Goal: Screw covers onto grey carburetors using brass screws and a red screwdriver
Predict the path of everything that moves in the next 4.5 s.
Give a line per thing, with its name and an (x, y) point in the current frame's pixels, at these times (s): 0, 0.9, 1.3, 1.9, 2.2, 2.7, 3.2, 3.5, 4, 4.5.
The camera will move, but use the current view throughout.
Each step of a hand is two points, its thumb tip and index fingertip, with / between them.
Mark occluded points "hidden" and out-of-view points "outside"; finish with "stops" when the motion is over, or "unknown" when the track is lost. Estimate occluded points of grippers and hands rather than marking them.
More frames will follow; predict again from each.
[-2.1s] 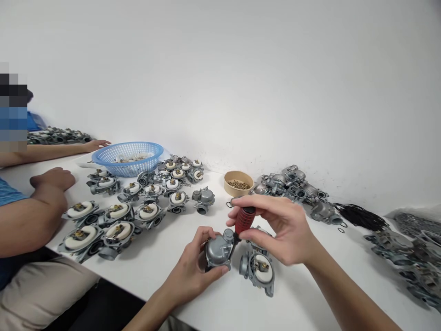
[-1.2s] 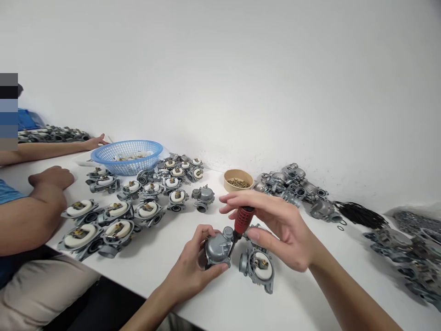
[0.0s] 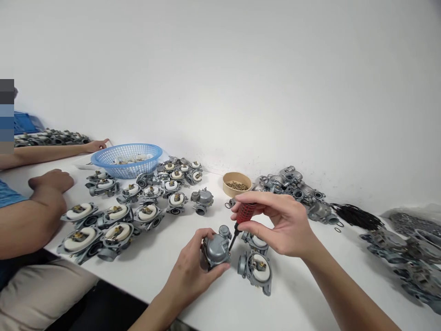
red-handled screwdriver: (240, 222) (235, 228) (233, 232) (234, 236) (232, 236) (233, 236) (240, 228) (297, 208) (291, 234) (306, 248)
grey carburetor with cover: (217, 249) (214, 254) (214, 254) (214, 255) (214, 255) (214, 255) (214, 251) (214, 249) (214, 246) (229, 227)
left hand: (223, 260)/(212, 240) (226, 266)/(217, 234) (224, 265)/(218, 236) (225, 267)/(218, 238) (224, 266)/(218, 238) (224, 266)/(218, 237) (222, 263)/(215, 235) (221, 260)/(213, 233) (219, 256)/(211, 231) (237, 242)/(232, 214)
right hand: (240, 226)/(236, 200) (234, 228)/(230, 200) (237, 231)/(226, 208) (235, 240)/(224, 214) (235, 239)/(221, 213) (229, 252)/(224, 222) (245, 238)/(249, 193) (291, 212)/(279, 195) (282, 230)/(273, 221) (291, 221)/(280, 208)

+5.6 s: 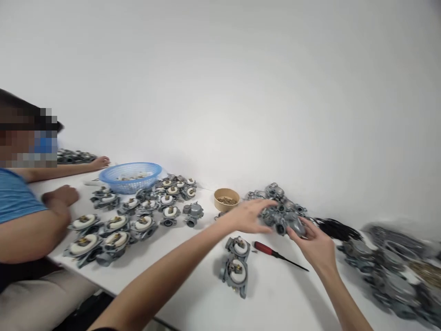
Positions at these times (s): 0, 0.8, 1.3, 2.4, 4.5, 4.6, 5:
grey carburetor with cover: (284, 222) (311, 231) (312, 234) (314, 236) (320, 243) stops
grey carburetor with cover: (193, 213) (197, 212) (197, 212) (197, 211) (436, 309) (435, 308) (428, 304)
left hand: (269, 229)/(277, 207) (201, 218)/(205, 204) (199, 220)/(205, 205) (201, 217)/(203, 204) (223, 212)/(226, 214) stops
right hand: (290, 226)/(299, 217) (313, 236)/(322, 229) (316, 240)/(319, 228) (315, 239)/(312, 226) (412, 291)/(431, 290) unknown

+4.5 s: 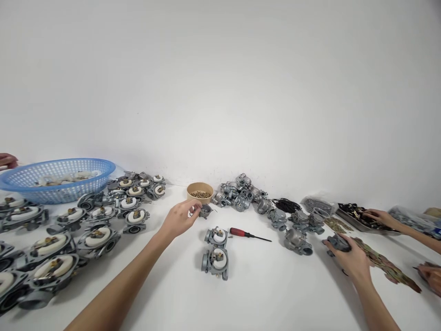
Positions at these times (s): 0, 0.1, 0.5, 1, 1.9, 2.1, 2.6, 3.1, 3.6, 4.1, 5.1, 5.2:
grey carburetor with cover: (298, 242) (298, 242) (298, 242) (294, 240) (315, 241) stops
grey carburetor with cover: hidden hidden hidden hidden hidden hidden hidden (241, 203) (251, 210) (244, 211) (264, 214) (268, 217)
left hand: (200, 208)/(202, 209) (200, 209)/(202, 210) (199, 211)/(202, 211) (199, 210)/(202, 211) (200, 212)/(202, 213) (200, 212)/(203, 214) (200, 212)/(202, 213) (197, 216)/(202, 217) (197, 215)/(202, 217) (196, 216)/(201, 217) (198, 219)/(203, 220) (198, 220)/(203, 220)

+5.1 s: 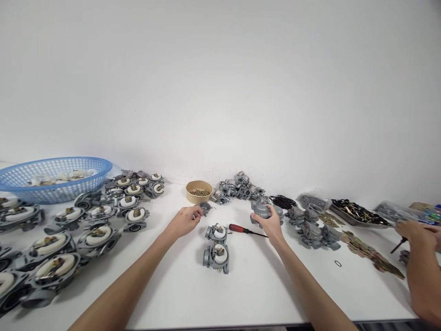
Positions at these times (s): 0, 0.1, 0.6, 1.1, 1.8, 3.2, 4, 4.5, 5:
grey carburetor with cover: (262, 211) (266, 213) (278, 233) (282, 235) (287, 240) (292, 234) (290, 235) (287, 238) (285, 238)
right hand: (252, 212)/(261, 208) (258, 216)/(267, 212) (274, 234)/(280, 228) (279, 234)/(283, 221) (286, 236)/(293, 235) (291, 234)/(288, 222) (287, 236)/(281, 223) (286, 231)/(282, 226) (279, 236)/(291, 225)

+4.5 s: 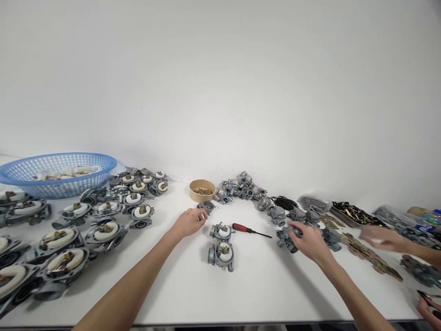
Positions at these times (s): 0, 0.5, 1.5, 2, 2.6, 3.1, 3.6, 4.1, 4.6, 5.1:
grey carburetor with cover: (265, 203) (265, 203) (265, 203) (265, 203) (261, 196) (259, 201) (253, 204) (249, 208) (260, 213) (261, 212)
right hand: (289, 231)/(285, 226) (282, 236)/(293, 225) (288, 238)/(293, 224) (269, 200)/(270, 194) (257, 205)/(259, 200) (257, 203)/(259, 198) (251, 206)/(250, 199) (247, 209)/(247, 201) (261, 218)/(254, 209) (261, 215)/(255, 207)

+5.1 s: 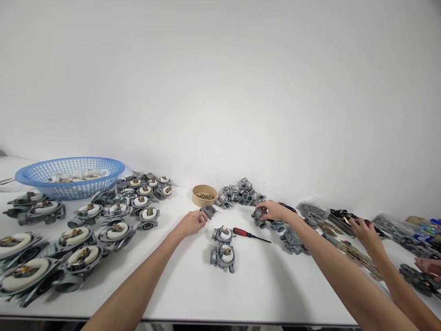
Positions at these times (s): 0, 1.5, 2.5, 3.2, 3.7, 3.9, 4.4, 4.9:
grey metal carburetor cover: (209, 211) (212, 213) (226, 222) (227, 220) (226, 223) (225, 223) stops
left hand: (203, 223)/(206, 223) (210, 216)/(212, 215) (217, 239)/(220, 227) (227, 242)/(218, 229) (221, 235)/(218, 226) (218, 235)/(216, 226) (207, 227)/(212, 217) (213, 194)/(211, 191)
right hand: (261, 219)/(255, 212) (239, 216)/(232, 210) (227, 225)/(230, 215) (226, 221)/(233, 222) (241, 216)/(242, 230) (239, 234)/(237, 238) stops

